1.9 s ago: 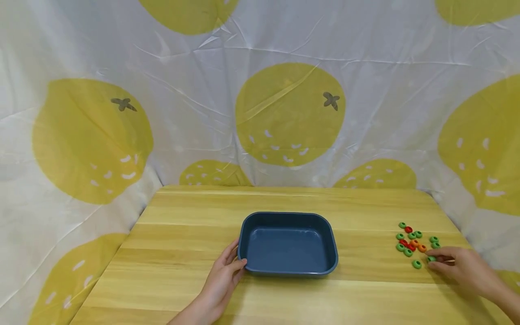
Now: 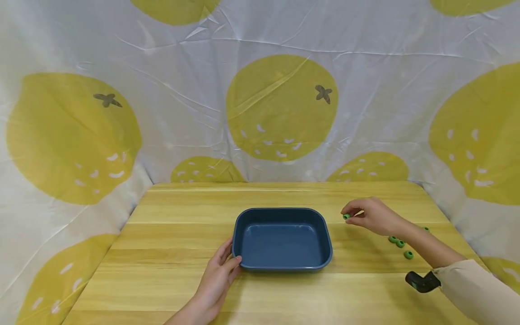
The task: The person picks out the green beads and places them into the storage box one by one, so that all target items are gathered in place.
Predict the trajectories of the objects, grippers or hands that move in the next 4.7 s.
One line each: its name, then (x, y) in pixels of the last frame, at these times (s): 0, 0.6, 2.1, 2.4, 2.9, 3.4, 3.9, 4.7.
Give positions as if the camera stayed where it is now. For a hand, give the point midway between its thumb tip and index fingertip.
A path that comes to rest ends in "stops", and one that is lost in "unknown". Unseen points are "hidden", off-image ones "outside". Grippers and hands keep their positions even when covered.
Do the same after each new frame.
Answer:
green bead: (346, 216) (322, 207) (268, 216) (259, 219) (257, 230) stops
right hand: (340, 220) (316, 210) (261, 219) (252, 223) (246, 222) (257, 218) (270, 218) (303, 215)

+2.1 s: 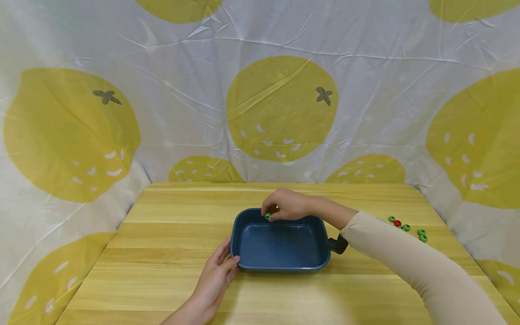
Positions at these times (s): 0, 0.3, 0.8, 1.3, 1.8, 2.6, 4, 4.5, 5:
green bead: (267, 216) (259, 219) (256, 230) stops
right hand: (260, 219) (251, 223) (245, 222) (256, 218) (270, 218) (302, 216) (368, 213) (393, 214) (420, 223)

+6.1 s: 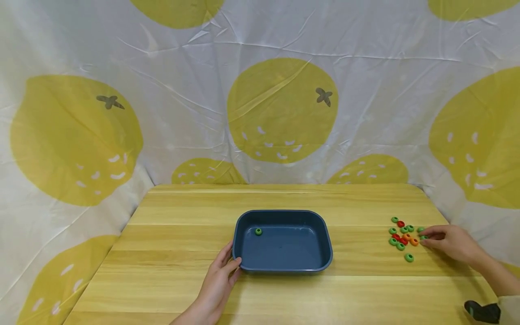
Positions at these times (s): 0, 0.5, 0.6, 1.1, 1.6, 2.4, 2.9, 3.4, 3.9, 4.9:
green bead: (424, 238) (419, 233) (415, 230) (387, 220) (369, 215) (339, 211) (322, 209) (303, 210) (284, 212) (266, 231)
right hand: (417, 240) (412, 234) (409, 232) (381, 221) (363, 217) (333, 215) (316, 214) (297, 214) (278, 216) (261, 218)

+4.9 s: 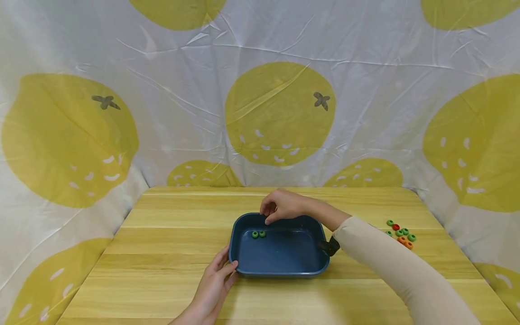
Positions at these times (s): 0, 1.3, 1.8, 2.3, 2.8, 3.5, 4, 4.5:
green bead: (405, 261) (405, 261) (405, 261) (405, 261) (405, 261) (405, 261) (404, 250) (389, 237)
right hand: (258, 220) (297, 214) (319, 215) (347, 222) (377, 242) (400, 266) (399, 255) (383, 241)

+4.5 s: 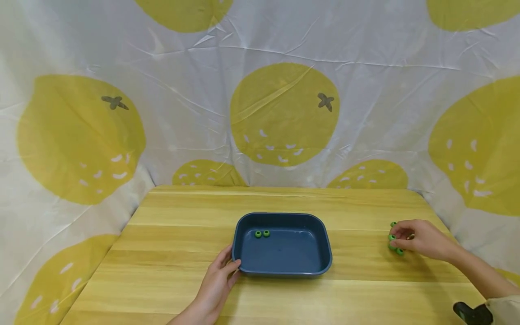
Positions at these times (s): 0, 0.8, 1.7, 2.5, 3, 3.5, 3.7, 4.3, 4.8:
green bead: (392, 238) (354, 225) (315, 209) (284, 214) (276, 216) (275, 230) stops
right hand: (386, 243) (348, 229) (309, 214) (277, 218) (270, 219) (270, 219) (274, 218) (292, 216) (311, 216)

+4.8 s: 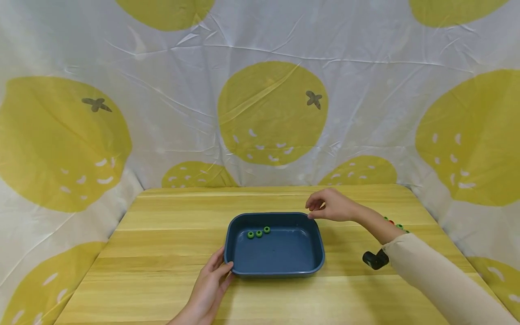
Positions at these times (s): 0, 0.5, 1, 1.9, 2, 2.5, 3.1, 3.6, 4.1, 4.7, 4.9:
green bead: (390, 246) (390, 246) (390, 246) (390, 246) (390, 246) (391, 244) (390, 244) (391, 243) (383, 233) (362, 223) (354, 220)
right hand: (302, 214) (321, 215) (341, 218) (377, 237) (381, 240) (387, 247) (385, 250) (386, 248) (379, 238) (358, 226) (350, 224)

